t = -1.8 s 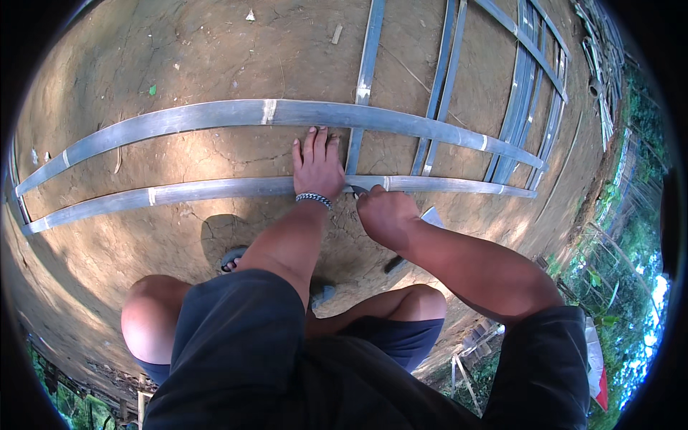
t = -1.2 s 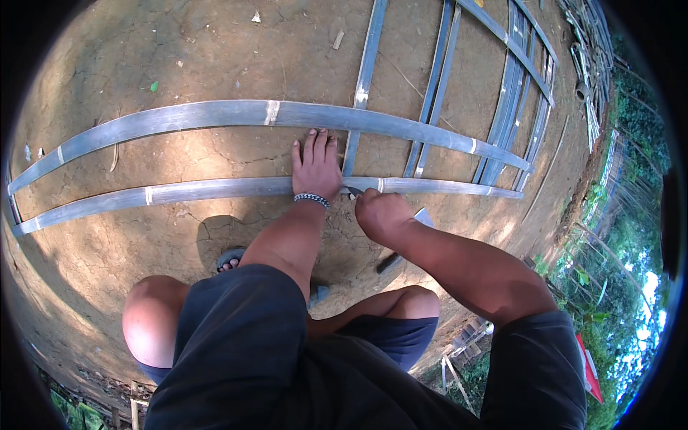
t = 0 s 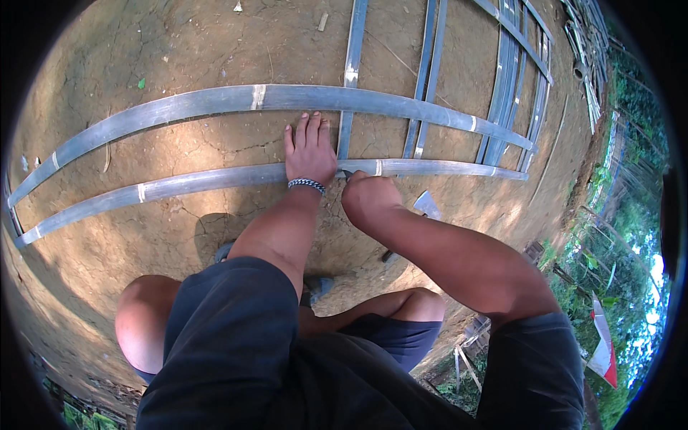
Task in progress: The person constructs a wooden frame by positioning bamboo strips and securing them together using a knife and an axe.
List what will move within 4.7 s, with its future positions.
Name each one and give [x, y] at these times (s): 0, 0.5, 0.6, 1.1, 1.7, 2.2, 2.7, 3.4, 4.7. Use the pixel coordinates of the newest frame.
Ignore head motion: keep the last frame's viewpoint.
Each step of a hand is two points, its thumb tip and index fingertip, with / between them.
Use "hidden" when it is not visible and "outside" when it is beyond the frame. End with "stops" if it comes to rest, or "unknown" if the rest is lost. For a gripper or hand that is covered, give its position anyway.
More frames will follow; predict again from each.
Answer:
small knife with black handle: [347, 174] [349, 176] [352, 177] [389, 206] [399, 210] [402, 215] stops
left hand: [326, 143]/[323, 122] [325, 140]/[323, 122] [325, 141]/[323, 121] [323, 140]/[322, 119] [324, 156]/[339, 137] [321, 175]/[343, 160] [322, 167]/[336, 157] [330, 172]/[339, 161] [330, 168]/[330, 167]
right hand: [360, 202]/[360, 191] [360, 202]/[360, 191] [357, 195]/[358, 195] [384, 219]/[394, 203] [397, 225]/[418, 225] [348, 203]/[351, 199] [347, 198]/[349, 195] [345, 172]/[346, 169] [402, 231]/[416, 234]

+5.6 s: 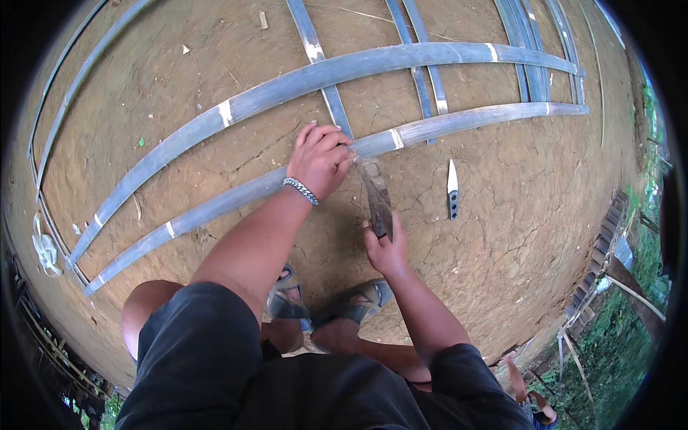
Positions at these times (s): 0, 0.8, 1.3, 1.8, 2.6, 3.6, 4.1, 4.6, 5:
axe with dark wooden handle: [376, 193] [368, 187] [376, 202] [406, 209] [415, 206] [482, 200] [492, 203] [493, 213] [493, 213]
left hand: [346, 159]/[347, 158] [346, 160]/[347, 152] [330, 157]/[345, 122] [333, 155]/[346, 123] [332, 155]/[346, 122] [330, 155]/[344, 124] [326, 155]/[340, 126] [321, 162]/[326, 133] [331, 181]/[335, 165]
right hand: [366, 224]/[375, 207] [368, 218]/[376, 200] [367, 224]/[372, 208] [367, 221]/[371, 213] [371, 214]/[376, 209] [461, 220]/[476, 214] [479, 221]/[496, 219] [449, 205]/[462, 194] [433, 210]/[442, 200]

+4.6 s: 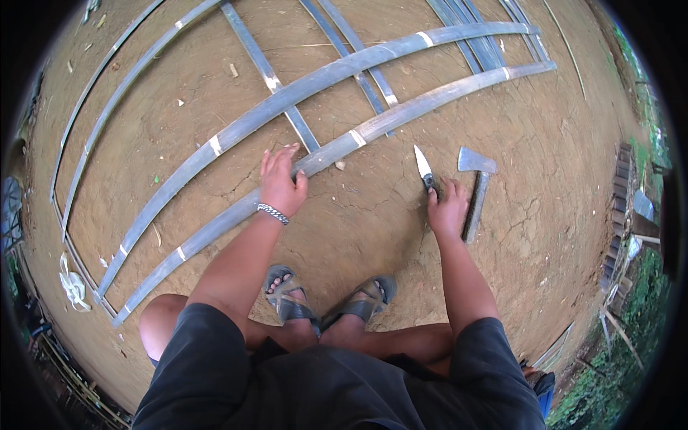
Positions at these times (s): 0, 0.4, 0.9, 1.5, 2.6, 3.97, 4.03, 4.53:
axe with dark wooden handle: [477, 188] [477, 188] [479, 181] [477, 192] [477, 187] [433, 172] stops
left hand: [298, 173]/[296, 147] [309, 186]/[309, 172] [334, 208]/[332, 204] [336, 202]/[334, 199] [341, 187]/[343, 185] [350, 188]/[349, 182] stops
right hand: [432, 192]/[443, 178] [418, 200]/[423, 189] [457, 188]/[471, 183] [440, 188]/[449, 180] [473, 202]/[483, 201] [426, 194]/[440, 188] stops

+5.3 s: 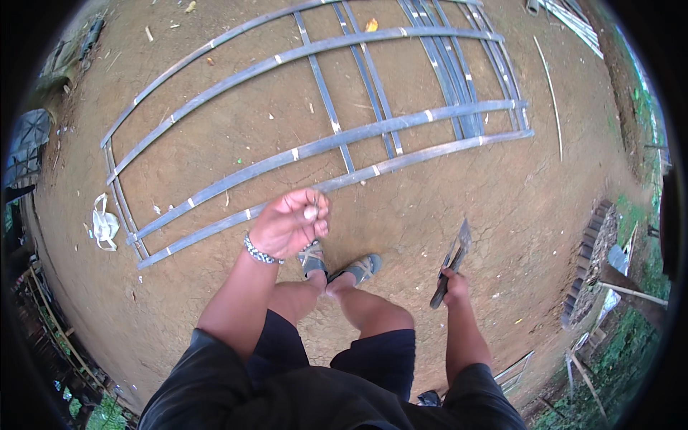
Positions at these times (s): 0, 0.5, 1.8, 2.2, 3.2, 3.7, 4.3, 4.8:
small knife with black handle: [445, 263] [431, 229] [223, 66] [213, 88] [249, 84] [266, 68] [286, 60] [282, 58]
axe with dark wooden handle: [456, 258] [448, 215] [341, 19] [347, 15] [307, 16] outside stops
bunch of small metal nails: [315, 206] [360, 191] hidden hidden hidden hidden hidden hidden
left hand: [314, 211]/[322, 207] [346, 196]/[357, 207] [227, 76]/[235, 81] [214, 97]/[223, 101] [250, 96]/[258, 101] [267, 81]/[276, 85] [288, 72]/[295, 76] [285, 69]/[292, 72]
right hand: [443, 266]/[443, 271] [428, 237]/[437, 236] [337, 40]/[346, 39] [348, 25]/[356, 24] [303, 27]/[315, 25] outside [298, 18]/[296, 10] [296, 18]/[295, 13]

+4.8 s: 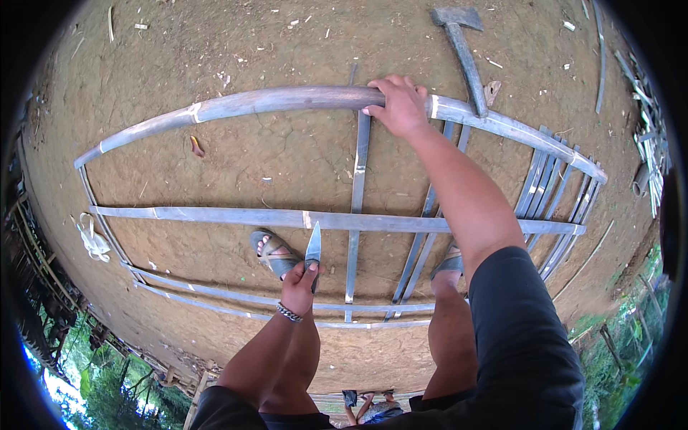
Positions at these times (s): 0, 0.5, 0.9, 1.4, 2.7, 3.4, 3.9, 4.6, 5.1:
small knife with black handle: [313, 253] [328, 214] [320, 86] [353, 49] [383, 117] [378, 108] [375, 110] [377, 106] [374, 103]
left hand: [313, 264]/[321, 272] [328, 229]/[337, 236] [322, 104]/[329, 112] [350, 68]/[343, 77] [352, 60]/[351, 69] [356, 63]/[354, 70] [362, 66]/[359, 73] stops
right hand: [368, 111]/[372, 88] [369, 112]/[372, 88] [369, 111]/[373, 89] [369, 106]/[376, 84] [397, 138]/[389, 119] [392, 133]/[395, 119] [384, 121]/[384, 118] [384, 116]/[385, 126] [384, 126]/[389, 119]

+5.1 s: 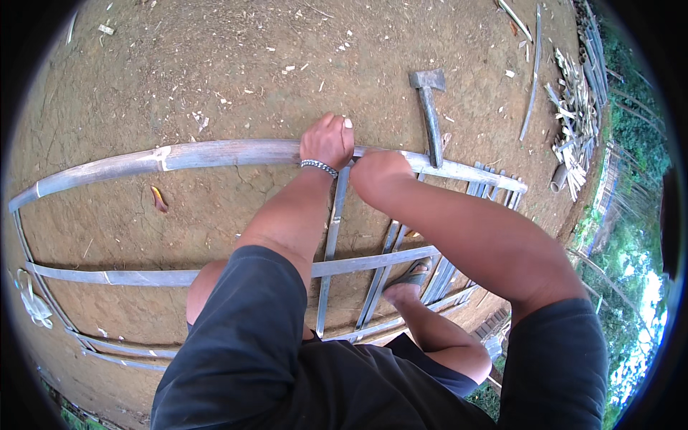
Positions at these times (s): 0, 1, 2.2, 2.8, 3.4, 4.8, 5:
small knife with black handle: [354, 159] hidden hidden hidden [385, 206] stops
left hand: [347, 124]/[340, 128] [346, 123]/[340, 127] [342, 139]/[341, 116] [337, 139]/[343, 119] [342, 156]/[349, 145] [345, 157]/[338, 155] [346, 157]/[339, 154]
right hand: [367, 183]/[368, 175] [360, 178]/[361, 174] [349, 142]/[349, 133] [355, 145]/[354, 144] [358, 156]/[360, 156] [421, 131]/[437, 121] [413, 132]/[411, 129]

